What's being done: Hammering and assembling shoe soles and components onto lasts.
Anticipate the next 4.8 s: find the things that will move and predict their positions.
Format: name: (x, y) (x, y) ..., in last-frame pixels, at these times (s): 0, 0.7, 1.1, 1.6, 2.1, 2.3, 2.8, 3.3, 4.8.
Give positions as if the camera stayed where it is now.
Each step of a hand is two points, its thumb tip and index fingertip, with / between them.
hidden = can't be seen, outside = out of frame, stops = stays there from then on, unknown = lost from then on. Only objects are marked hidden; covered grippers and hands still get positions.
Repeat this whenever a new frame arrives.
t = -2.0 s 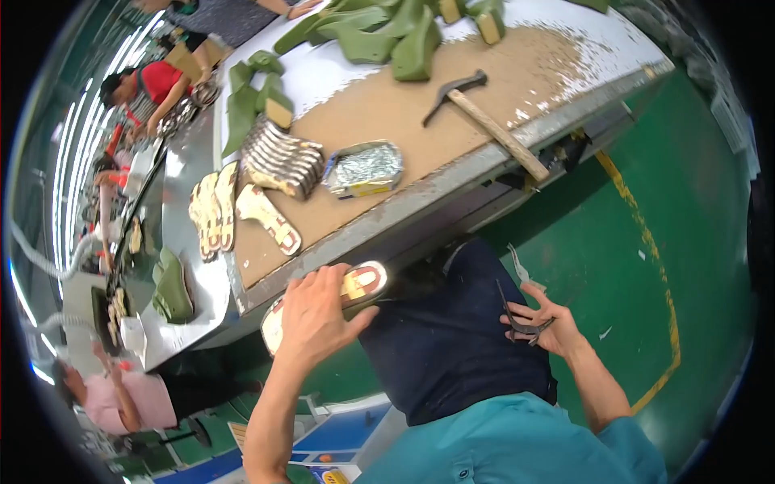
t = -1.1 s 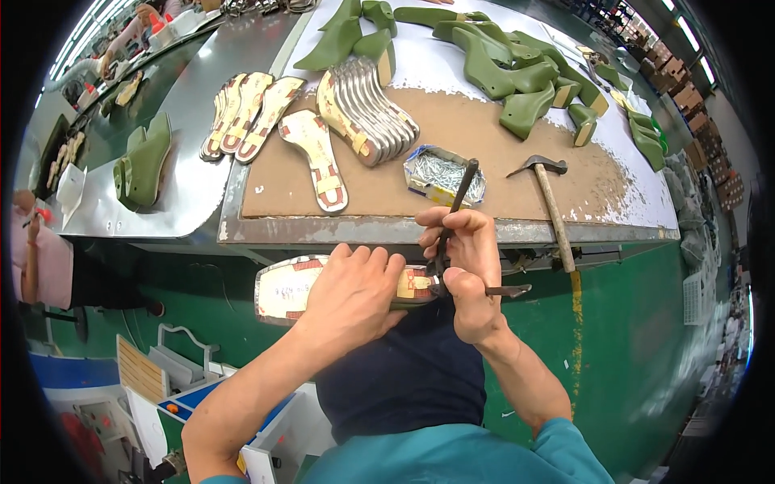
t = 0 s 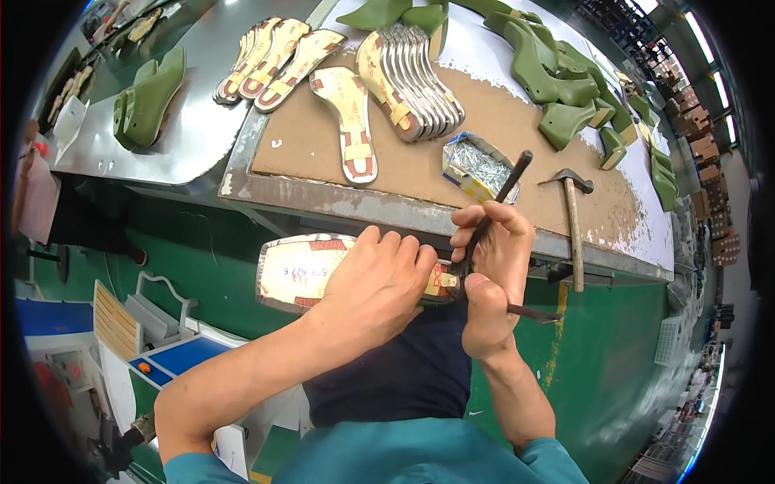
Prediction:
black metal pincers: (465, 273) (464, 280) (537, 298) (536, 360) (528, 366) (580, 401) (496, 366) (539, 355) (507, 357)
green shoe last: (351, 295) (349, 290) (364, 284) (368, 271) stops
cream and red insole: (356, 273) (357, 271) (366, 262) (392, 392) (395, 395) (396, 394) (389, 393) (374, 394) (389, 366)
left hand: (409, 305)/(415, 264) (425, 307)/(420, 262) (437, 299)/(433, 245) (441, 380)/(437, 375) (446, 374)/(452, 369) (452, 374)/(459, 366) (440, 377)/(447, 371) (424, 379)/(429, 373) (427, 376)/(449, 337)
right hand: (469, 280)/(488, 201) (474, 264)/(499, 233) (587, 291)/(595, 250) (581, 358)/(589, 343) (557, 370)/(568, 359) (618, 443)/(627, 426) (528, 356)/(541, 351) (581, 359)/(594, 348) (546, 332)/(553, 322)

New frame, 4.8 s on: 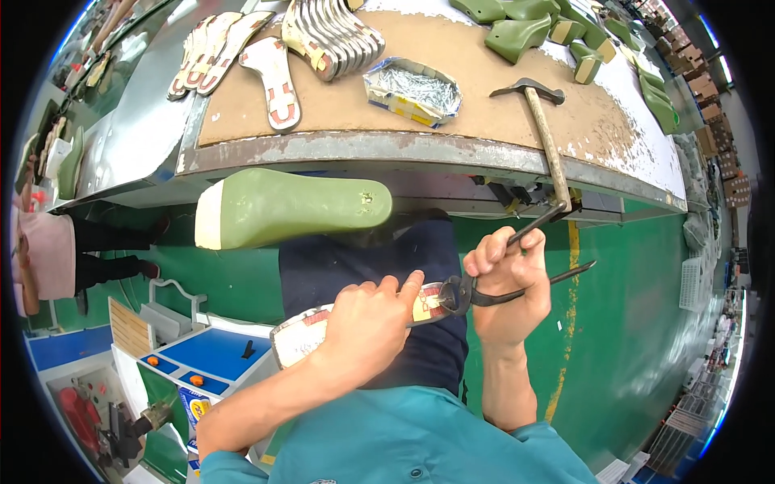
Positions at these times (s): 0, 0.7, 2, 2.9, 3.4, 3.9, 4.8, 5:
black metal pincers: (472, 292) (510, 278) (576, 116) stops
wooden-handled hammer: (542, 126) (542, 126) (548, 100) (526, 148) (518, 160) (468, 222) (480, 246) (461, 235)
green shoe last: (293, 206) (293, 206) hidden (244, 183) (245, 179) (249, 176) (288, 216) (290, 216)
cream and red insole: (361, 319) (320, 282) (300, 219) (281, 222) (282, 221) (281, 216) (270, 205) (270, 204)
left hand: (397, 325)/(413, 277) (353, 301)/(346, 219) (402, 93)/(400, 91) (350, 211)/(354, 202) (360, 212)/(361, 202) (362, 227)/(363, 183) (326, 236)/(334, 184) (326, 235)/(335, 182)
right hand: (519, 255)/(528, 243) (555, 251)/(553, 244) (555, 143)/(561, 113) (527, 203)/(538, 169) (523, 224)/(533, 184) (485, 292)/(499, 244) (486, 309)/(506, 265) (466, 301)/(480, 253)

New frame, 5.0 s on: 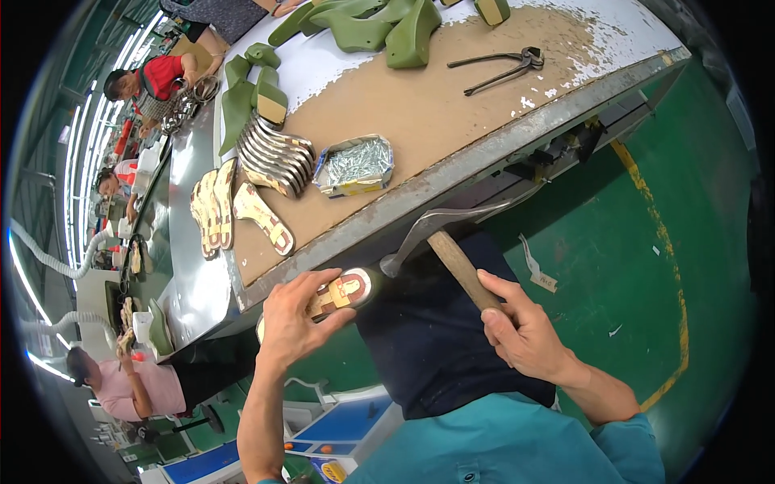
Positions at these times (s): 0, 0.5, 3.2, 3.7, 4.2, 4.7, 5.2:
wooden-handled hammer: (458, 264) (418, 299) (464, 120) (470, 120) (473, 122) (459, 121) (470, 128)
green shoe last: (322, 312) (319, 320) (329, 283) (188, 303) (192, 295) (173, 304) (177, 305)
cream and red insole: (315, 304) (322, 305) (319, 282) hidden hidden hidden hidden
left hand: (350, 317)/(337, 276) (358, 311)/(343, 272) (338, 302)/(307, 260) (201, 299)/(179, 304) (198, 285)/(184, 297) (178, 288)/(164, 282) (271, 229)/(238, 212)
right hand: (483, 322)/(479, 273) (477, 335)/(458, 302) (529, 158)/(508, 128) (533, 150)/(509, 123) (538, 148)/(514, 120) (530, 157)/(505, 129) (486, 93)/(487, 76)

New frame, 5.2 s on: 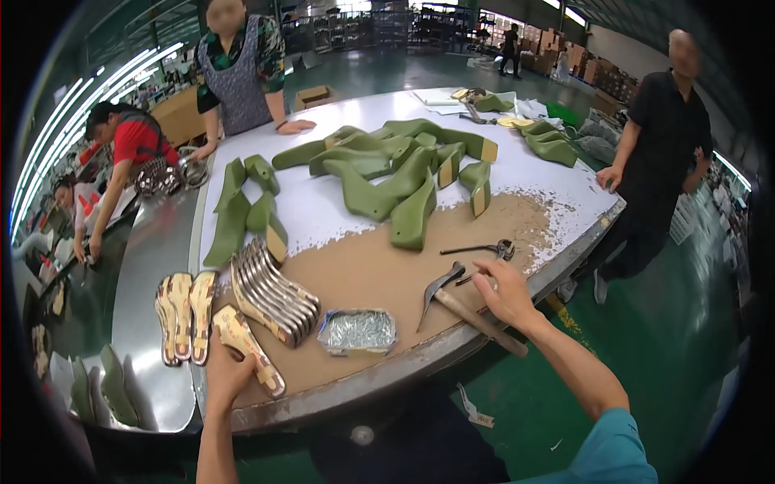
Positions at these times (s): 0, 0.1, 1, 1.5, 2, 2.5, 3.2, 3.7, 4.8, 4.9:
wooden-handled hammer: (465, 312) (465, 312) (465, 312) (465, 312) (465, 312) (465, 312) (465, 312) (465, 312) (469, 294) (471, 294)
green shoe last: (413, 217) (413, 217) (434, 241) (477, 298) (463, 371) (329, 418) (314, 441) (340, 456) (326, 461) (327, 460)
cream and red insole: hidden hidden (269, 307) (265, 292) (238, 249) (286, 329) (317, 452) (310, 439) (319, 450) (319, 448)
cream and red insole: (248, 348) (254, 344) (251, 350) (206, 359) stops
left hand: (251, 357)/(215, 326) (253, 356)/(218, 327) (243, 340)/(222, 331) (281, 283)/(240, 279) (221, 283)/(208, 263) (326, 406)/(355, 370) (263, 450)/(241, 426) (370, 304)/(367, 302) (355, 434)/(350, 430) (354, 435)/(349, 430)
right hand: (476, 279)/(477, 265) (460, 248)/(470, 231) (468, 247)/(449, 250) (561, 311)/(476, 310) (540, 402)/(459, 373) (415, 453)/(390, 385) (379, 442)/(353, 434) (376, 442)/(359, 428) (503, 329)/(497, 302) (500, 331)/(494, 304)

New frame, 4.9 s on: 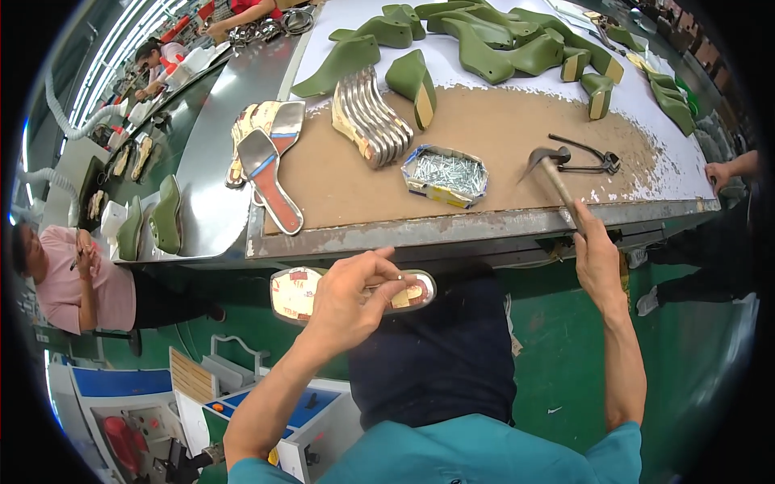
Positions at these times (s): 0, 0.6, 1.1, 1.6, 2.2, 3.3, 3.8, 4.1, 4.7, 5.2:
wooden-handled hammer: (559, 186) (527, 296) (518, 276) (568, 303) (473, 305) (539, 198) (524, 196) (532, 180) (534, 187) (534, 187)
green shoe last: (354, 305) (344, 307) (353, 305) (352, 306) (348, 310) (280, 261) (179, 224) (162, 206) stops
cream and red insole: (351, 293) (347, 294) (348, 293) (350, 290) (348, 294) (260, 283) (192, 220) (178, 205) stops
cream and red insole: (268, 180) (268, 180) (268, 180) (268, 180) (268, 180) (268, 180) (268, 180) (268, 180) (279, 167) (516, 134)
left hand: (394, 287)/(391, 279) (403, 290)/(404, 284) (388, 319)/(381, 274) (392, 311)/(388, 273) (393, 309)/(387, 273) (288, 249)/(264, 198) (181, 241)/(167, 257) (161, 228)/(142, 230) (290, 193)/(267, 181) (408, 107)/(388, 93)
right hand: (576, 238)/(580, 205) (538, 357)/(552, 322) (516, 356)/(518, 304) (542, 358)/(562, 327) (488, 346)/(493, 324) (563, 239)/(557, 209) (557, 242)/(554, 212) (562, 228)/(561, 203) (318, 231)/(335, 208) (465, 190)/(440, 206)

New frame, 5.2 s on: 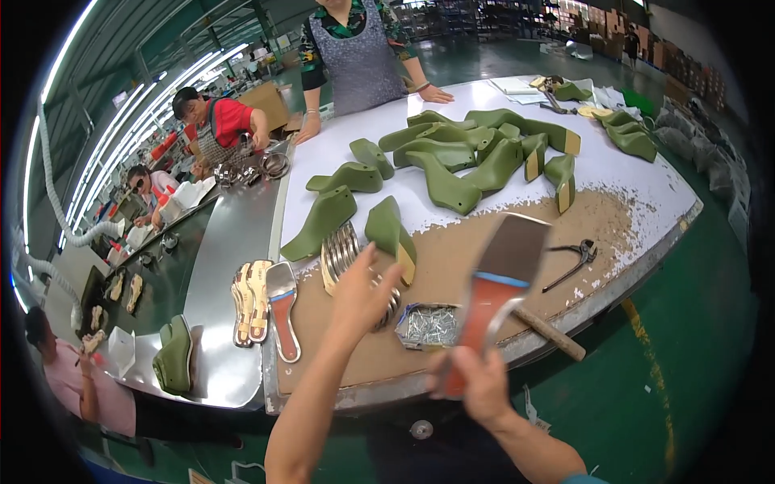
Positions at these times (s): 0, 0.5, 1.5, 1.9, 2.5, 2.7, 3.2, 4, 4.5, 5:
wooden-handled hammer: (539, 325) (539, 325) (539, 325) (539, 325) (539, 325) (539, 325) (535, 364) (530, 418) (533, 431) (657, 394)
cream and red insole: (494, 300) (452, 273) (353, 446) (358, 441) (366, 455) (376, 451) (381, 450) (386, 449) (380, 451) (368, 449)
green shoe last: (389, 234) (363, 315) (371, 454) (340, 416) (336, 429) (341, 425) (343, 425) (379, 449) (377, 450) (373, 447)
left hand: (395, 267)/(375, 251) (346, 299)/(354, 291) (432, 315)/(429, 309) (446, 300)/(446, 294) (409, 429)/(410, 419) (424, 426)/(423, 421) (426, 427)/(426, 422) (409, 448)/(408, 410) (411, 445)/(408, 412) (414, 444)/(411, 412)
right hand: (458, 348)/(438, 364) (501, 312)/(514, 249) (422, 442)/(405, 413) (430, 436)/(412, 407) (432, 453)/(414, 400) (537, 343)/(534, 314) (553, 402)/(554, 369) (537, 453)/(543, 419) (536, 463)/(540, 443) (597, 446)/(594, 446)

